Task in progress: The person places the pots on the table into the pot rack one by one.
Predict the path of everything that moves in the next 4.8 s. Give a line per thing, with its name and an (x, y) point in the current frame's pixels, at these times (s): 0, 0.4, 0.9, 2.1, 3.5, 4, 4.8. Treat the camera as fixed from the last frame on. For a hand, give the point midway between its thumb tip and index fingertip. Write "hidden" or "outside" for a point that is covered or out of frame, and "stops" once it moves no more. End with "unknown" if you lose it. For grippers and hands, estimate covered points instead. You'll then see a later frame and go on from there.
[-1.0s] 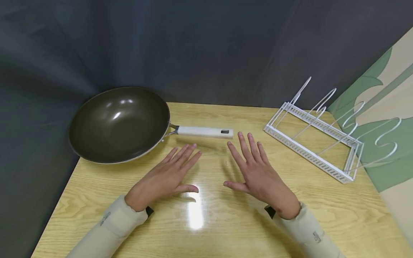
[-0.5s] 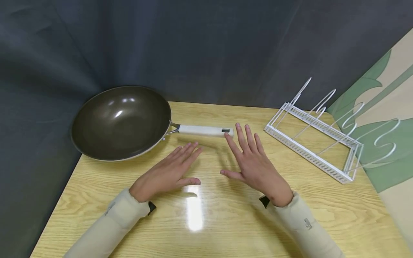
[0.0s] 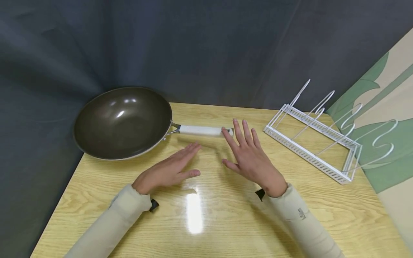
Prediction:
left hand: (205, 159) (206, 149) (203, 138) (195, 125) (191, 118) (191, 117) (188, 127)

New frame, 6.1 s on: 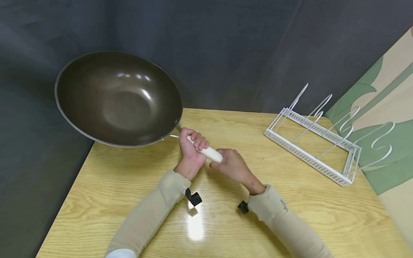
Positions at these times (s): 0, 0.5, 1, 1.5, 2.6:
white wok with dark interior and white handle: (121, 101) (123, 83) (140, 65) (170, 52) (246, 50)
left hand: (197, 135) (204, 136) (216, 134) (233, 135) (267, 137)
right hand: (216, 164) (218, 169) (222, 171) (232, 173) (247, 173)

